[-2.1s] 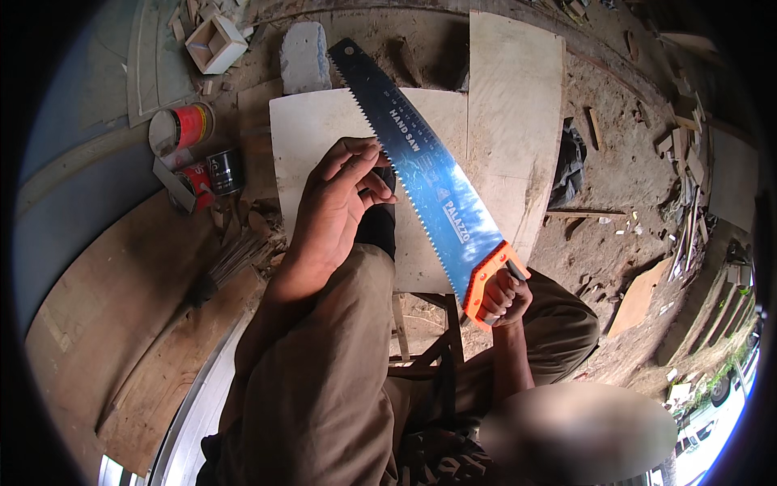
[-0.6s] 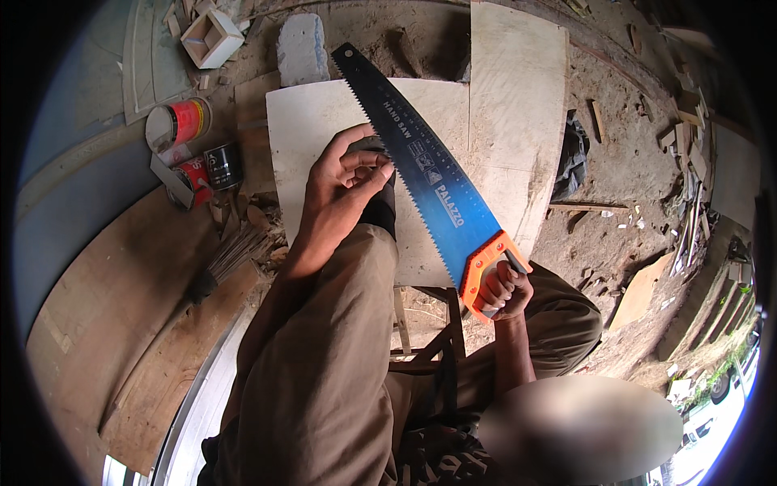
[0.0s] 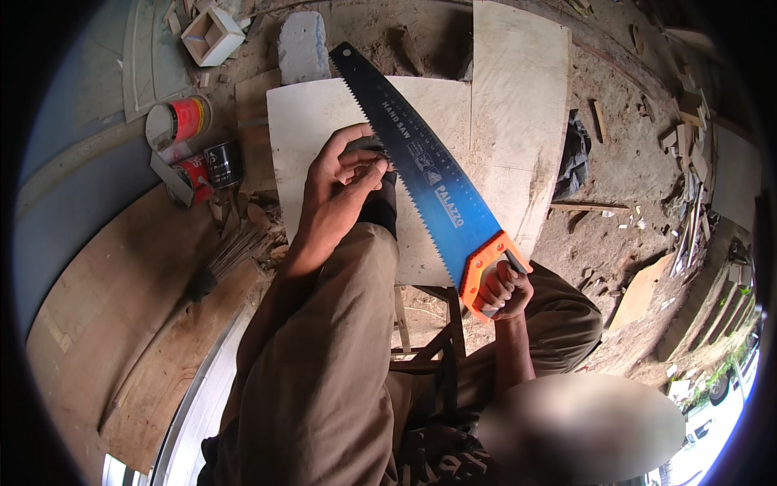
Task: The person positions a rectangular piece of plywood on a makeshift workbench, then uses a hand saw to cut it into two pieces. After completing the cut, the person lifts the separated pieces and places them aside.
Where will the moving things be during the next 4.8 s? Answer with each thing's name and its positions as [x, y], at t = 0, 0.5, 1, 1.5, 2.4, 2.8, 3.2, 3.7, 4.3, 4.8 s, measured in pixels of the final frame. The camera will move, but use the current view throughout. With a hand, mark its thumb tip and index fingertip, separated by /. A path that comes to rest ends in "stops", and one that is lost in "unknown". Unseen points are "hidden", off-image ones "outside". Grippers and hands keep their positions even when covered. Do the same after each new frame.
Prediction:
hand saw with orange handle: [437, 188] [444, 189] [484, 233] [484, 182] [478, 245] [485, 143] [489, 150] [481, 235] [483, 223] [478, 172]
pale L-shaped plywood sheet: [461, 156] [461, 156] [447, 171] [445, 173] [447, 174] [448, 175] [452, 172] hidden hidden [456, 177]
left hand: [383, 164]/[373, 132] [385, 162]/[377, 132] [438, 128]/[427, 81] [438, 134]/[428, 80] unknown
right hand: [513, 270]/[513, 288] [514, 278]/[513, 295] [474, 323]/[476, 319] [476, 227]/[473, 247] [461, 318]/[467, 332] [474, 175]/[482, 191] [474, 189]/[483, 211] [467, 300]/[472, 315] [471, 276]/[475, 292] [461, 213]/[467, 231]

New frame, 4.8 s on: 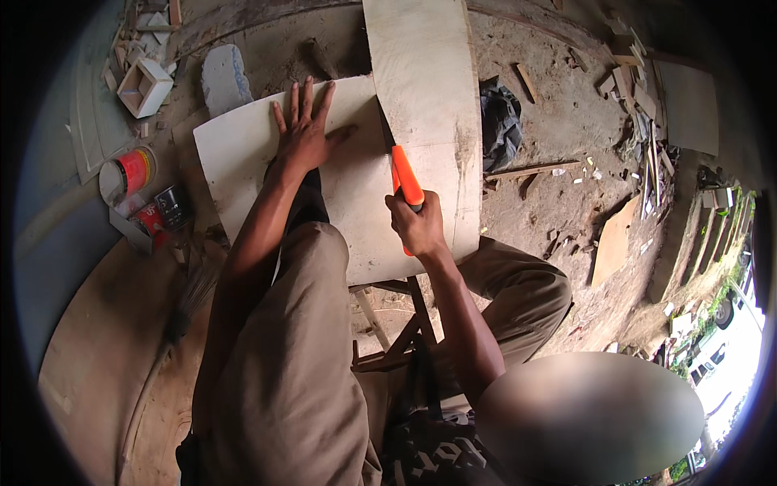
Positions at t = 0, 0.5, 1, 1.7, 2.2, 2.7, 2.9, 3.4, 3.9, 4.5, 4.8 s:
hand saw with orange handle: [397, 156] [397, 155] [437, 231] [485, 176] [520, 151] [606, 347] [674, 450] hidden [620, 373] [490, 322] [465, 271]
pale L-shaped plywood sheet: [370, 164] hidden hidden [374, 139] [370, 143] [404, 407] outside [571, 422] [459, 192] [371, 161] [364, 150]
right hand: [388, 199]/[399, 215] [386, 194]/[393, 208] [435, 312]/[440, 301] [452, 182]/[459, 181] [472, 175]/[494, 168] [571, 366]/[583, 333] [635, 453]/[661, 426] unknown

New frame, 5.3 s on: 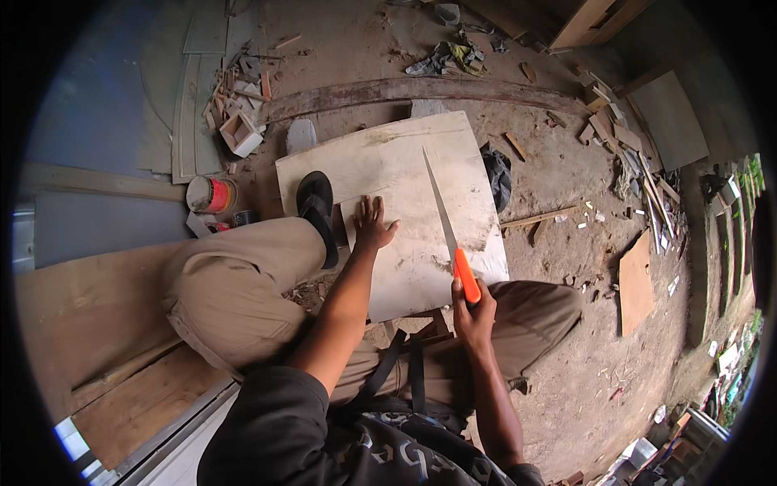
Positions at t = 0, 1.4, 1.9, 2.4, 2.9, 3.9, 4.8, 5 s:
hand saw with orange handle: [452, 237] [401, 185] [399, 180] [402, 162] [396, 157] [399, 162] [385, 120] [379, 120]
pale L-shaped plywood sheet: [407, 209] [398, 199] [396, 197] [402, 196] [397, 194] stops
left hand: [398, 225]/[378, 198] [379, 149]/[374, 131] stops
right hand: [454, 281]/[461, 290] [400, 221]/[410, 228] [400, 213]/[408, 226] [406, 187]/[408, 201] [397, 183]/[400, 187] [403, 188]/[404, 195] [387, 138]/[390, 144] [377, 136]/[380, 149]

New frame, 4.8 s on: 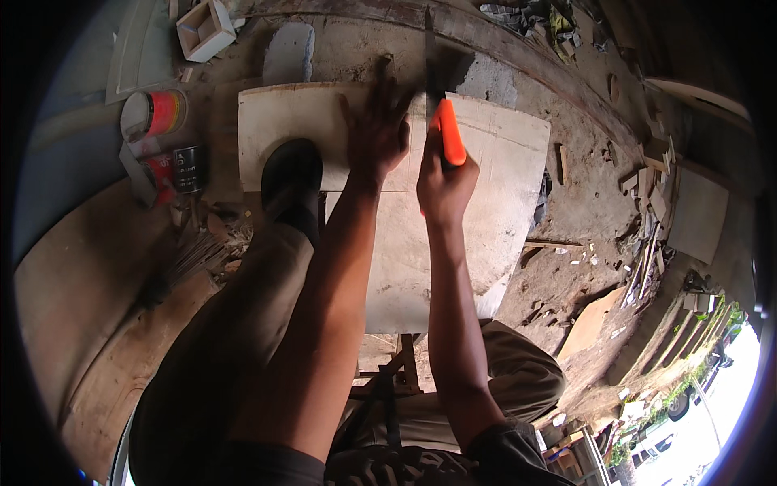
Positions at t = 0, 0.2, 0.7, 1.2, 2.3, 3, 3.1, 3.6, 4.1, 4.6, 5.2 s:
hand saw with orange handle: [441, 100] [430, 96] [426, 233] [433, 94] [433, 124] [434, 145] [435, 148] [470, 166] [456, 198] [468, 125] [449, 240]
pale L-shaped plywood sheet: [408, 197] [405, 195] [406, 197] [406, 200] [401, 198] [400, 202] [398, 204] [430, 213] [428, 210] stops
left hand: [406, 118]/[413, 89] [399, 118]/[407, 89] [401, 119]/[404, 93] [405, 118]/[412, 89] [403, 118]/[413, 90] [398, 119]/[412, 91] [398, 121]/[410, 92] [441, 136]/[444, 106] [431, 130]/[434, 103] [434, 130]/[439, 101] [430, 129]/[432, 101]
right hand: [433, 138]/[431, 142] [417, 125]/[413, 146] [408, 301]/[411, 318] [419, 141]/[422, 160] [413, 185]/[419, 203] [421, 207]/[424, 224] [429, 208]/[431, 221] [454, 226]/[455, 241] [446, 257]/[442, 253] [454, 182]/[449, 185] [441, 297]/[434, 299]

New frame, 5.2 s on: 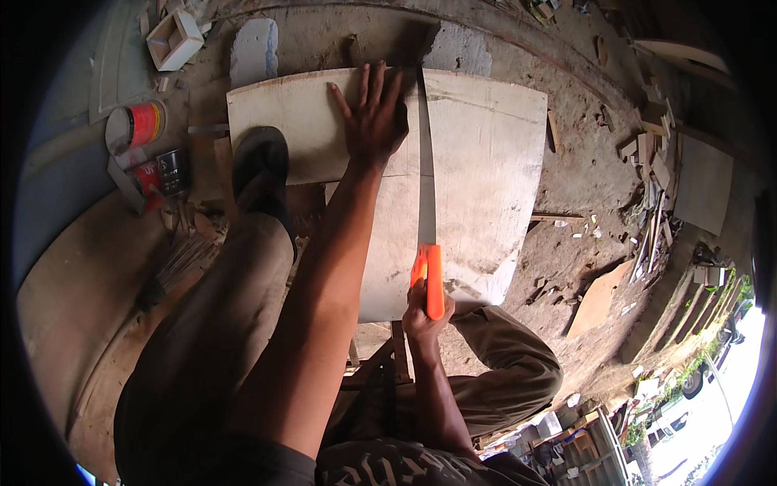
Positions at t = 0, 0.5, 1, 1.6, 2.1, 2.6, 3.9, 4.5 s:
hand saw with orange handle: [427, 216] [434, 117] [423, 227] [421, 234] [440, 120] [433, 223] [429, 120] [441, 112]
left hand: [400, 102]/[399, 73] [402, 103]/[404, 71] [406, 105]/[404, 72] [404, 89]/[395, 66] [403, 78]/[394, 70] [401, 68]/[392, 72] [393, 73]/[388, 74] [407, 78]/[396, 71]
right hand: [421, 278]/[415, 281] [425, 183]/[420, 196] [415, 295]/[411, 306] [407, 307]/[411, 322] [436, 169]/[434, 194] [425, 293]/[424, 306] [417, 187]/[423, 207] [438, 165]/[441, 184]

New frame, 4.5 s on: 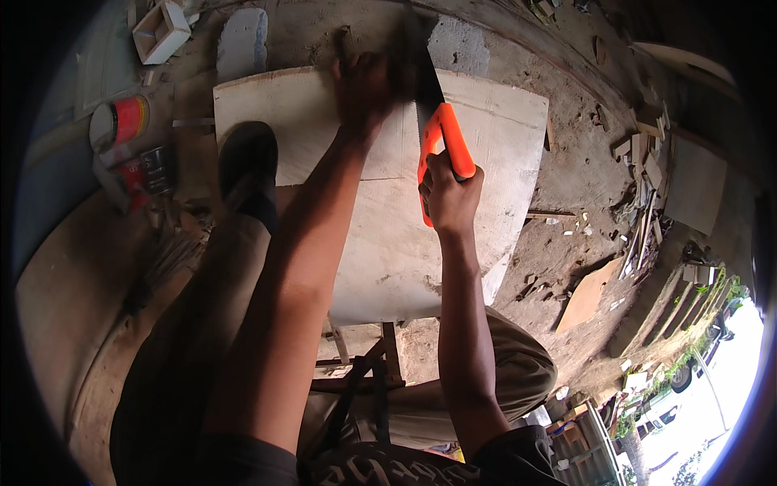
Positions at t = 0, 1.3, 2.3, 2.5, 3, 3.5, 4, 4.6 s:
hand saw with orange handle: [435, 107] [433, 191] [424, 126] [435, 127] [433, 126] [439, 154] [429, 213] [430, 103]
left hand: [396, 69]/[385, 62] [393, 66]/[382, 61] [392, 119]/[387, 79] [392, 124]/[382, 84] [398, 132]/[389, 93] [395, 125]/[385, 87] stops
right hand: [431, 163]/[435, 184] [414, 261]/[425, 273] [403, 183]/[409, 185] [414, 190]/[416, 189] [420, 185]/[420, 196] [427, 221]/[428, 211] [421, 287]/[421, 278] [417, 165]/[418, 171]

